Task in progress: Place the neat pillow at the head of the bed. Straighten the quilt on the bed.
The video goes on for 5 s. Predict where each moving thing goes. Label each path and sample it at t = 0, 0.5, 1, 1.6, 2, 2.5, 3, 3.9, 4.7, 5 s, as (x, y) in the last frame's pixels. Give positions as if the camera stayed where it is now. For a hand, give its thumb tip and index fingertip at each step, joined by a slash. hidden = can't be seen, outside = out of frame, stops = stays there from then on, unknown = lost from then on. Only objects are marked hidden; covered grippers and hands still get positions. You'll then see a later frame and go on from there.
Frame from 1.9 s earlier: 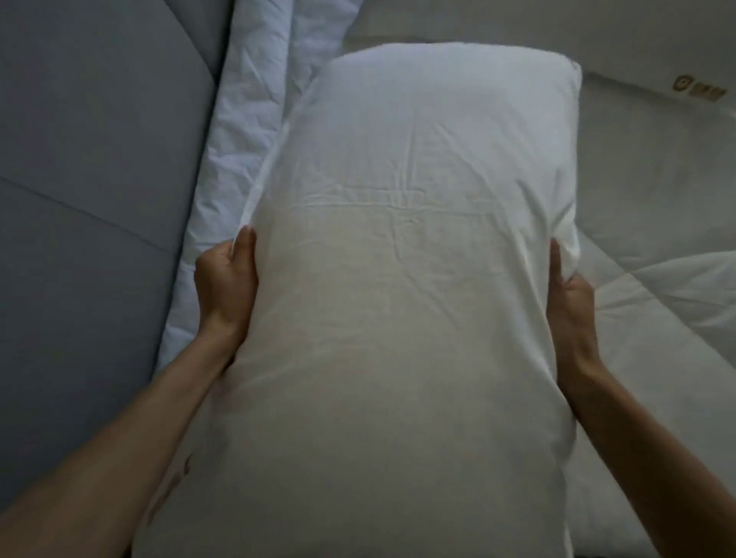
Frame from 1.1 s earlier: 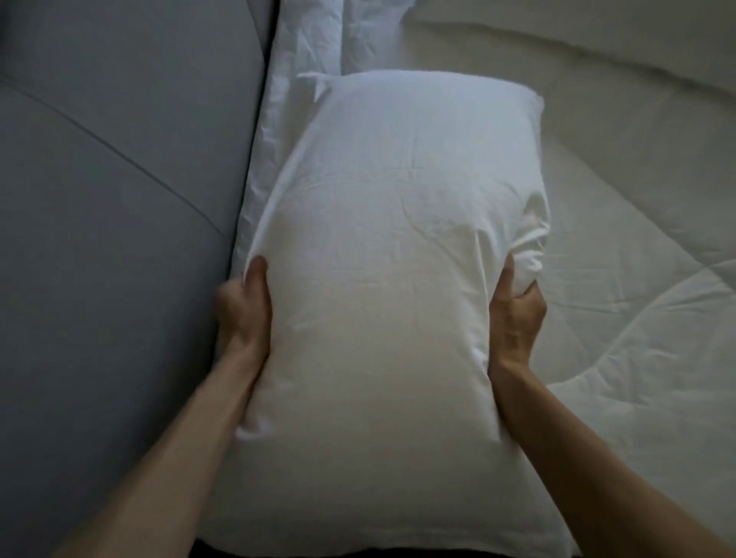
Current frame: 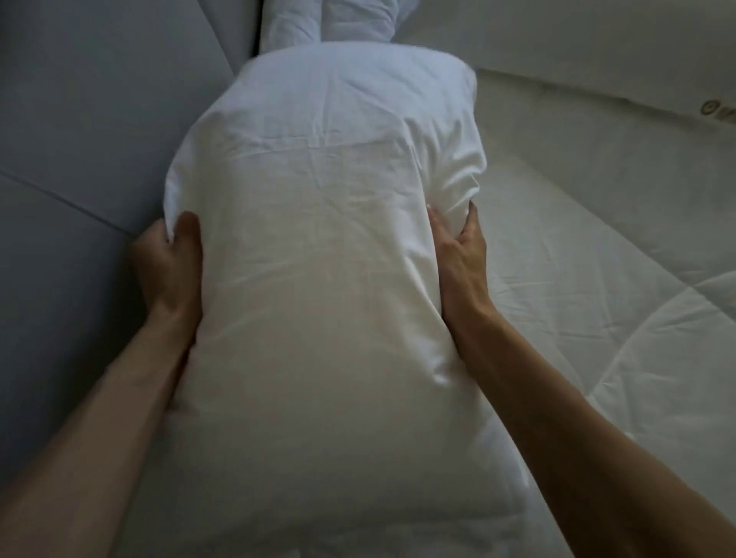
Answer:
white pillow in wrinkled pillowcase: (322, 282) (340, 272) (450, 31) stops
left hand: (187, 218)/(196, 239) (298, 269)/(263, 241) (421, 411)/(399, 357) outside/(650, 470) outside outside outside outside outside outside
right hand: (427, 212)/(437, 199) (407, 273)/(452, 261) (462, 426)/(482, 385) outside outside outside outside outside outside outside

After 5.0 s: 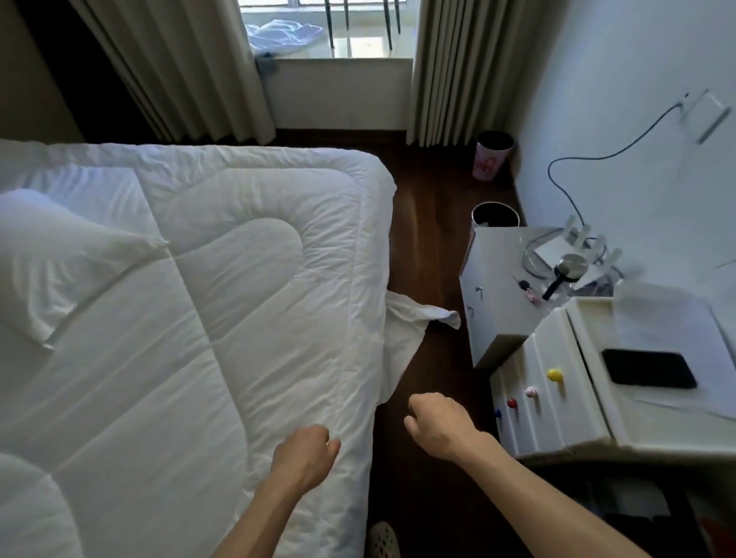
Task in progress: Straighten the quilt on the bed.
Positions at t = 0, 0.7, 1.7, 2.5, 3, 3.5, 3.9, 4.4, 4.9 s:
left hand: (336, 436)/(325, 452) (380, 240)/(374, 254) (357, 93)/(357, 99) (338, 54)/(339, 64) (282, 47)/(285, 55) (219, 49)/(226, 51) (166, 58)/(173, 61) (122, 75)/(127, 76) (64, 100)/(72, 99)
right hand: (407, 415)/(416, 423) (413, 211)/(419, 213) (384, 81)/(390, 82) (347, 42)/(352, 41) (282, 40)/(285, 38) (218, 49)/(215, 56) (161, 54)/(162, 59) (109, 70)/(111, 67) (53, 95)/(53, 91)

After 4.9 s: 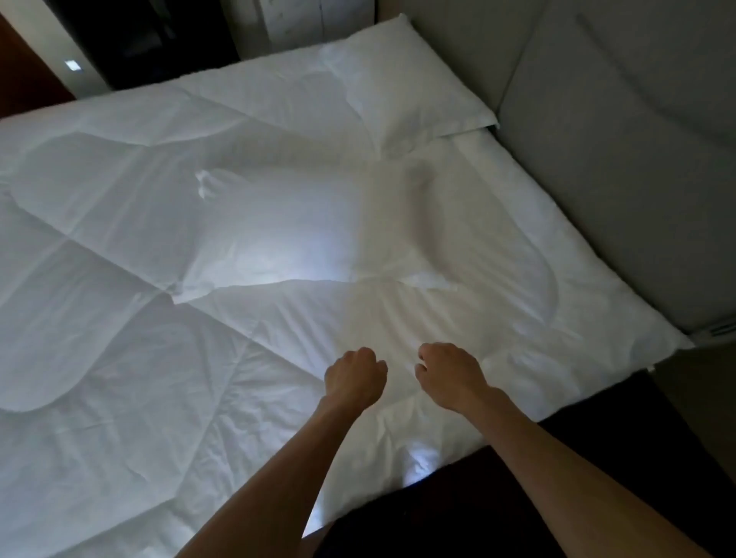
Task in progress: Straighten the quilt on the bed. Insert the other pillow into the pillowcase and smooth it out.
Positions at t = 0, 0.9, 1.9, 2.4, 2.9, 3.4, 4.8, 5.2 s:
white pillow with gold logo: (311, 228) (311, 228) (314, 284) (324, 286) (331, 283) (337, 292) (399, 334) (397, 323)
left hand: (377, 356)/(366, 369) (409, 223)/(409, 254) (320, 342)/(289, 347) (351, 332)/(327, 321) (311, 280)/(290, 269) (255, 239)/(235, 232) (335, 239)/(323, 243) unknown
right hand: (423, 357)/(430, 366) (432, 240)/(432, 238) (379, 279)/(392, 267) (383, 288)/(394, 268) (322, 265)/(318, 239) (285, 219)/(285, 201) (417, 220)/(427, 221) (442, 259)/(446, 264)

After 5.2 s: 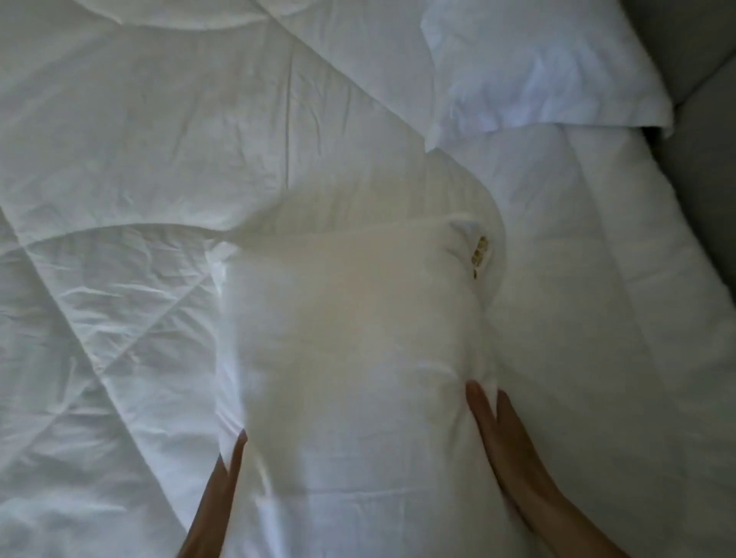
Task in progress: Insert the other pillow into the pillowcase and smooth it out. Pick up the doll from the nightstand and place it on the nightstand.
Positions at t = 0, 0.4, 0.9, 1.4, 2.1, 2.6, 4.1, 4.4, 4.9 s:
white pillow with gold logo: (362, 426) (513, 386) (690, 340) (703, 342) outside outside outside stops

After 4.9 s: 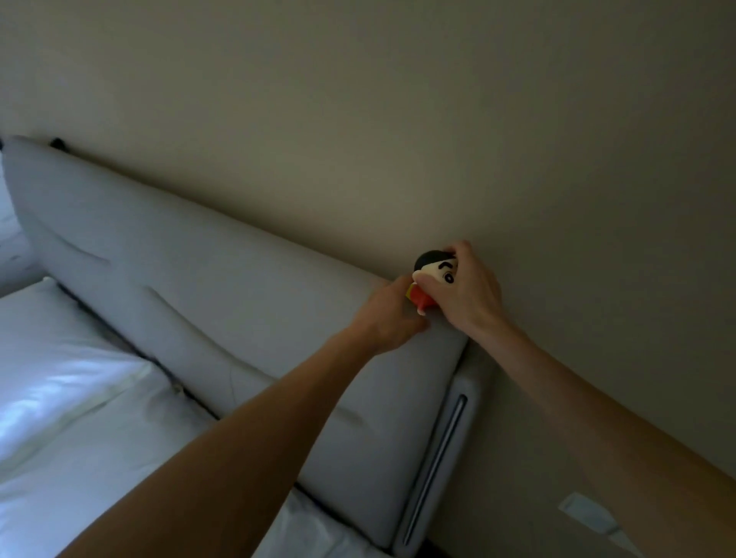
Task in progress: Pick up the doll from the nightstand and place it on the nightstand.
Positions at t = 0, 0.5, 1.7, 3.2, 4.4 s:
cartoon boy doll in red shirt: (432, 281) (115, 346) hidden hidden hidden
left hand: (426, 320)/(417, 288) (170, 371)/(130, 347) unknown
right hand: (416, 274)/(444, 254) (88, 347)/(145, 292) unknown

